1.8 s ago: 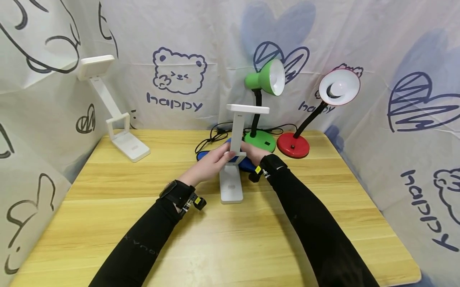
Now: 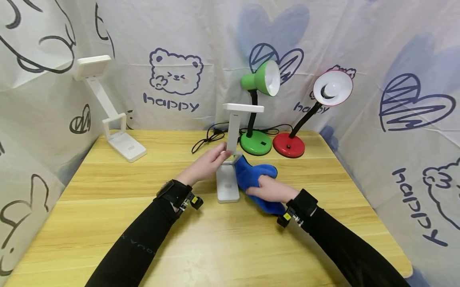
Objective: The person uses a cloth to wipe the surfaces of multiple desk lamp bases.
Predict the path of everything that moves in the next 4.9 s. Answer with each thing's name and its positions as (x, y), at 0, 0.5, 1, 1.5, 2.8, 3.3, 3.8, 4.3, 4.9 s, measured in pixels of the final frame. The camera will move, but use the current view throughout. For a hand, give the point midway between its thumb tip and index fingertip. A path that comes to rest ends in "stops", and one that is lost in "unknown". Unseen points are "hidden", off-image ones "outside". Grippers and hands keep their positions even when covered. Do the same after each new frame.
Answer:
blue cleaning cloth: (254, 179) (248, 187) (233, 207) (223, 210) (232, 208) (235, 209) (216, 210) (213, 203) (213, 197)
right hand: (248, 191) (245, 203) (224, 198) (214, 198) (226, 198) (231, 200) (212, 194) (213, 182) (214, 173)

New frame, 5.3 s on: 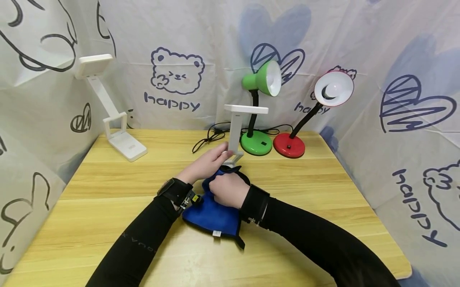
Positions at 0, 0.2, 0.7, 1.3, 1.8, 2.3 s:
blue cleaning cloth: (213, 210) (215, 204) (214, 198) (215, 214) (212, 198) (213, 204)
right hand: (216, 191) (215, 182) (214, 177) (219, 199) (213, 177) (214, 180)

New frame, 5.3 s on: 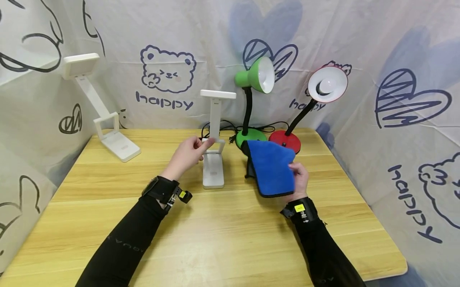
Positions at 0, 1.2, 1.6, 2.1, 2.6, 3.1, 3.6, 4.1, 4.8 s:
blue cleaning cloth: (270, 167) (285, 159) (286, 161) stops
white folding desk lamp: (215, 128) (219, 116) (225, 105) (227, 102) stops
white folding desk lamp: (99, 106) (99, 106) (99, 106) (99, 106) (99, 106) (99, 105) (104, 105) (147, 121) (223, 147)
left hand: (204, 147) (212, 170) (216, 156) (218, 150) (167, 131) (94, 112) (107, 118) (146, 134) (216, 163)
right hand: (284, 165) (298, 149) stops

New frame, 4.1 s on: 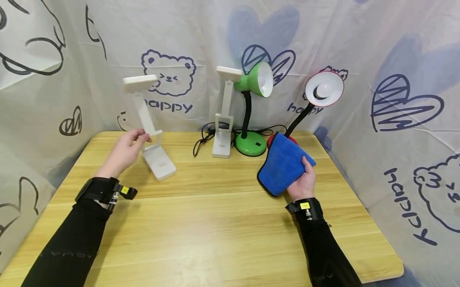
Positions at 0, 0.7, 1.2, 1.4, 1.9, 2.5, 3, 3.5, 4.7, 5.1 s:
blue cleaning cloth: (282, 164) (281, 165) (265, 171) (253, 172) (233, 187) (226, 180) (226, 195) (224, 188) (223, 195) (222, 195)
white folding desk lamp: (147, 124) (222, 150) (228, 150) (228, 150) (227, 150) (227, 151) (226, 150) (226, 150) (226, 143) (226, 141)
left hand: (146, 136) (215, 165) (222, 164) (223, 164) (227, 159) (226, 160) (226, 159) (226, 159) (222, 158) (223, 154)
right hand: (297, 153) (295, 153) (271, 161) (244, 181) (222, 211) (211, 186) (225, 220) (224, 211) (226, 217) (227, 213)

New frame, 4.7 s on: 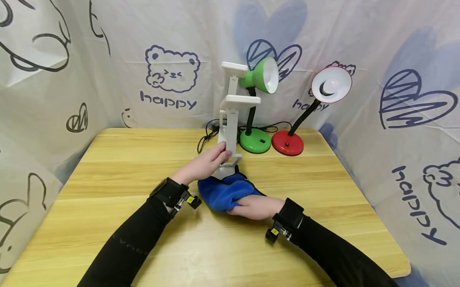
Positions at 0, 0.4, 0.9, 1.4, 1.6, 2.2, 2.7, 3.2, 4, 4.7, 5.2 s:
blue cleaning cloth: (227, 192) (226, 192) (226, 174) (227, 198) (225, 195) (226, 176) (228, 195) (262, 186) (254, 179) (256, 182) (260, 203)
right hand: (231, 215) (232, 211) (217, 184) (234, 218) (233, 210) (219, 186) (236, 215) (270, 174) (244, 172) (249, 183) (256, 198)

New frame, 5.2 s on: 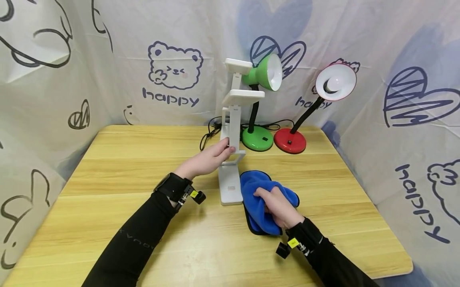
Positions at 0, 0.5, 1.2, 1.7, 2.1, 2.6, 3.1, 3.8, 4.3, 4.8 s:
blue cleaning cloth: (263, 201) (256, 178) (262, 200) (260, 191) (253, 174) (263, 202) (256, 183) (260, 184) (252, 188) (240, 189)
right hand: (259, 195) (251, 174) (261, 195) (257, 183) (252, 168) (263, 197) (256, 177) (254, 199) (250, 207) (232, 198)

